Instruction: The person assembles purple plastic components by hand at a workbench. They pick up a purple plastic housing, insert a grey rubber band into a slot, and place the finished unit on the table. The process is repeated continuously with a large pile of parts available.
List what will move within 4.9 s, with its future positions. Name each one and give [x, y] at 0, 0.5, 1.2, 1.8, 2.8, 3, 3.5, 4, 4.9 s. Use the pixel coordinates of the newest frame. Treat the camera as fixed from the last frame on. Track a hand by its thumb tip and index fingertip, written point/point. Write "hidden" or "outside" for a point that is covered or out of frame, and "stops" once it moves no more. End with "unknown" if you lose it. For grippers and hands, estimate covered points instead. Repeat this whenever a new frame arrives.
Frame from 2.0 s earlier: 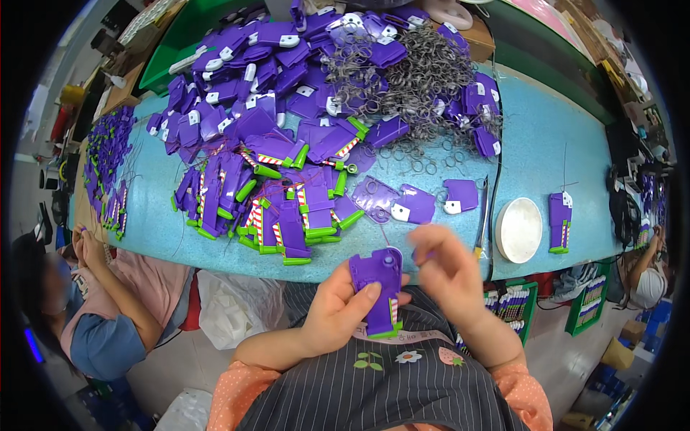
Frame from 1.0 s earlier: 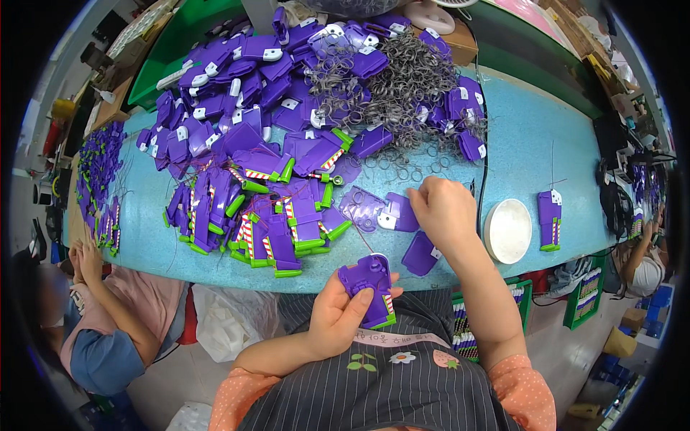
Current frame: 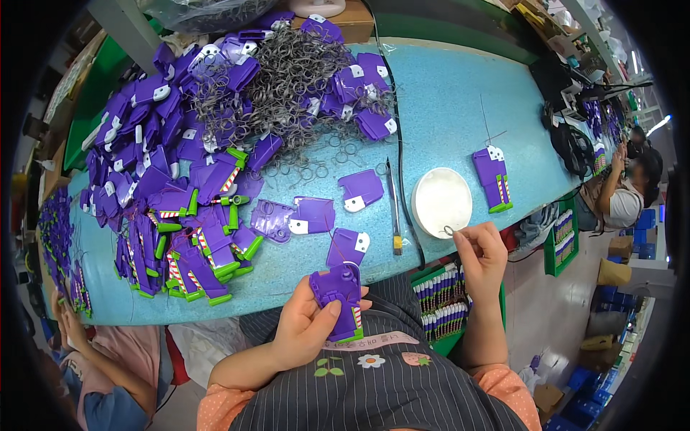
purple toy wing with green tip and stripes: [345, 322] [360, 326] [358, 349] [341, 349] [336, 344] [335, 344] [340, 325] [352, 337] [342, 317]
purple housing half with round socket: [335, 287] [354, 287] [357, 337] [327, 314] [328, 317] [326, 319] [337, 320] [350, 332] [335, 303]
purple cover with white corner: [347, 247] [347, 247] [347, 247] [347, 312] [334, 317] [332, 321] [341, 324] [352, 336] [339, 308]
small grey wire spring: [448, 231] [384, 281] hidden hidden hidden hidden hidden hidden hidden
left hand: [337, 303]/[346, 278] [353, 310]/[363, 275] [341, 346]/[357, 325] [341, 337]/[343, 301] [332, 334]/[331, 312] [329, 336]/[327, 314] [342, 337]/[340, 318] [356, 350]/[353, 329] [342, 320]/[339, 302]
right hand: [460, 237]/[462, 237] [396, 284]/[393, 278] [378, 308]/[377, 284] [359, 309]/[348, 289] [344, 313]/[344, 301] [342, 324]/[347, 308] [362, 324]/[358, 311] [364, 335]/[359, 312] [348, 312]/[348, 299]

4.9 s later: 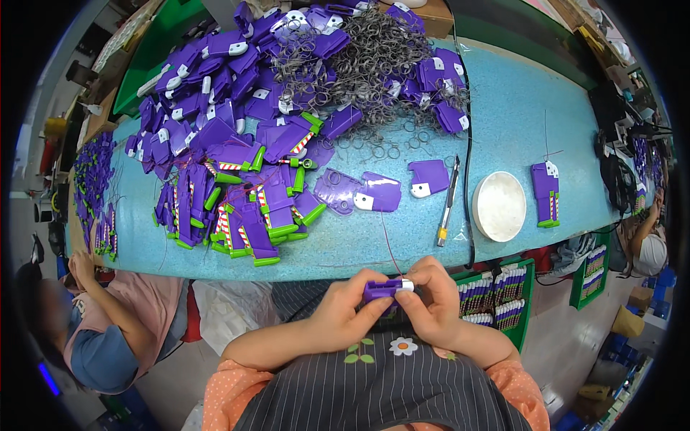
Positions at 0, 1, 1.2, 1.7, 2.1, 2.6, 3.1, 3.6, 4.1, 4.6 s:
purple toy wing with green tip and stripes: [387, 301] [404, 297] [412, 297] [561, 207] [543, 189] [539, 199] stops
purple housing half with round socket: [385, 286] [406, 291] [415, 290] hidden hidden hidden hidden hidden hidden hidden
purple cover with white corner: [388, 291] [408, 294] [417, 292] [565, 177] [532, 171] stops
purple toy wing with green tip and stripes: [258, 235] [258, 235] [258, 235] [258, 235] [258, 235] [258, 235] [258, 235] [350, 259] [319, 315] [325, 305]
purple housing half with round socket: hidden hidden hidden hidden hidden [358, 207] [323, 285] [268, 219] [322, 274] [318, 267]
purple cover with white corner: [341, 122] [341, 122] [341, 122] [343, 118] [345, 115] [365, 207] [384, 229] stops
left hand: [388, 303]/[388, 285] [398, 297]/[399, 281] [407, 319]/[412, 282] [341, 128]/[331, 127] [344, 124]/[329, 127] [357, 225]/[362, 210] [317, 288]/[321, 284] [259, 225]/[266, 200] [320, 284]/[338, 266] [318, 284]/[328, 255]
right hand: [396, 296]/[399, 283] [401, 297]/[400, 283] [415, 298]/[415, 279] [572, 183]/[574, 185] [540, 179]/[551, 172] [362, 239]/[369, 177] [361, 263]/[360, 196] [396, 282]/[394, 263] [389, 258]/[370, 238] [357, 270]/[349, 252]

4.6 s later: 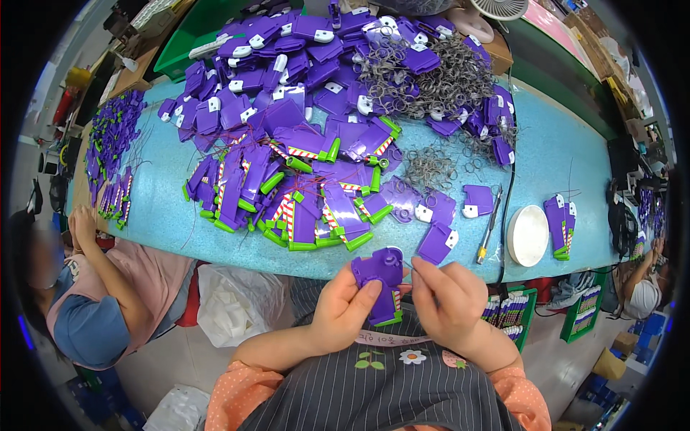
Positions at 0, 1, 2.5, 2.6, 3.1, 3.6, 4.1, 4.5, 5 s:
purple toy wing with green tip and stripes: [385, 306] [410, 304] [416, 288] [418, 291] [409, 311] [422, 309] [434, 313] [450, 309] [446, 317]
purple housing half with round socket: [377, 268] [416, 294] [409, 266] [410, 268] [413, 282] [419, 275] [433, 283] [450, 275] [454, 288]
small grey wire spring: hidden hidden hidden hidden hidden hidden [530, 233] [536, 265] [471, 288]
left hand: [376, 285]/[387, 258] [410, 306]/[419, 286] [408, 282]/[409, 258] [409, 284]/[409, 262] [410, 296]/[422, 278] [418, 290]/[428, 269] [429, 300]/[442, 278] [447, 292]/[460, 269] [445, 305]/[459, 283]
right hand: [417, 275]/[419, 257] [429, 278]/[435, 272] [428, 273]/[429, 255] [431, 274]/[431, 262] [459, 187]/[468, 191] [447, 188]/[456, 190] [537, 239]/[542, 240] [538, 270]/[539, 272] [482, 290]/[483, 285]

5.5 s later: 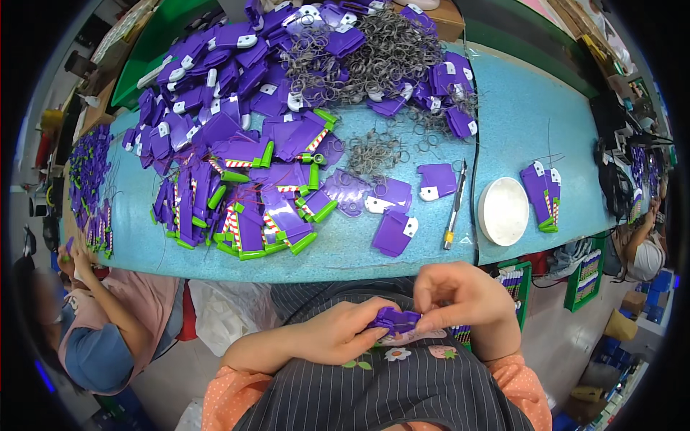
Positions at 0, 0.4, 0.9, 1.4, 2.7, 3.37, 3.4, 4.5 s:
purple toy wing with green tip and stripes: [392, 329] [376, 332] [381, 331] [387, 330] [400, 294] [416, 290] [419, 289] [548, 202]
purple housing half with round socket: [396, 319] [373, 290] [375, 296] [386, 287] hidden hidden hidden hidden
purple cover with white corner: [395, 233] [391, 233] [391, 295] [400, 289] [370, 271] [392, 271] [389, 265] [545, 181]
purple cover with white corner: [460, 122] [460, 122] [460, 122] [460, 122] [460, 122] [460, 122] [460, 122] [465, 153]
small grey wire spring: [411, 320] [383, 279] hidden hidden hidden hidden hidden hidden
left hand: [383, 334]/[397, 314] [372, 311]/[383, 281] [382, 322]/[395, 281] [395, 303]/[398, 288] [371, 277]/[375, 263] [388, 273]/[389, 260] [388, 271]/[390, 258] [440, 162]/[437, 154]
right hand: [420, 327]/[427, 311] [400, 241]/[414, 224] [404, 292]/[396, 272] [410, 287]/[417, 254] [415, 309]/[419, 302] [418, 299]/[421, 294] [421, 299]/[423, 293] [547, 196]/[560, 189]

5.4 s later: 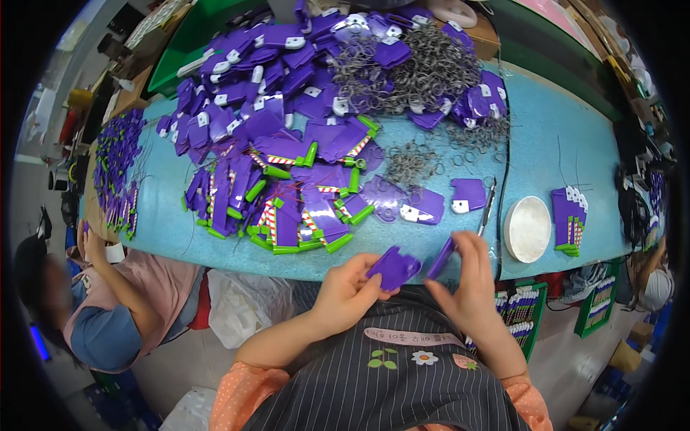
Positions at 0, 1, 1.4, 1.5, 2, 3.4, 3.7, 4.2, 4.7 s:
purple toy wing with green tip and stripes: [323, 220] [409, 295] [387, 325] [388, 316] [397, 316] [382, 325] [384, 336] [401, 330] [390, 322]
purple housing half with round socket: [392, 268] [391, 256] [412, 292] [404, 280] [395, 278] [392, 313] [395, 324] [409, 322] [389, 297]
left hand: [381, 277]/[389, 261] [384, 268]/[402, 249] [411, 298]/[422, 288] [403, 284]/[414, 275] [394, 295]/[406, 271] [391, 325]/[397, 304] [393, 336]/[399, 316] [400, 333]/[409, 311] [390, 309]/[392, 286]
right hand: [433, 282]/[458, 234] [418, 320]/[416, 314] [434, 221]/[421, 202] [427, 225]/[417, 208] [422, 272]/[429, 273] [416, 311]/[424, 314] [420, 322]/[426, 326] [419, 316]/[424, 312] [406, 313]/[408, 284]

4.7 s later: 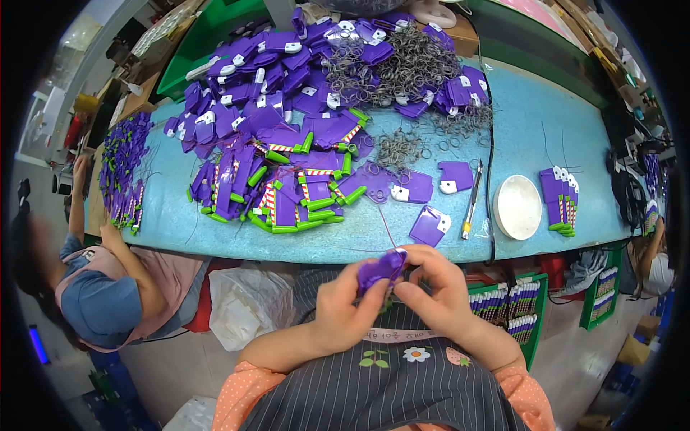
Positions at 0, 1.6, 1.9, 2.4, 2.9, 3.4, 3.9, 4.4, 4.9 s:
purple toy wing with green tip and stripes: [383, 294] [400, 286] [389, 284] [413, 295] [415, 296] [407, 289] [407, 290] [391, 314] [400, 319]
purple housing half with round socket: [381, 270] [396, 255] [383, 253] [414, 258] [426, 265] [401, 252] [397, 254] [394, 273] [394, 284]
purple cover with white corner: [430, 226] [430, 226] [430, 226] [430, 226] [430, 226] [430, 226] [430, 226] [426, 232] [409, 284]
small grey wire spring: hidden hidden [529, 186] [525, 216] [445, 255] [416, 239] [411, 243] [405, 262] hidden
left hand: [383, 282]/[383, 259] [394, 270]/[404, 249] [383, 266]/[393, 246] [412, 275]/[424, 251] [416, 284]/[431, 259] [403, 271]/[409, 240] [400, 276]/[401, 246] [395, 295]/[403, 265] [406, 311]/[415, 279]
right hand: [399, 286]/[397, 256] [479, 163]/[489, 155] [539, 191]/[544, 193] [532, 223]/[535, 224] [453, 263]/[457, 257] [438, 262]/[430, 239] [411, 260]/[406, 247] [434, 241]/[446, 218] [420, 283]/[412, 263]

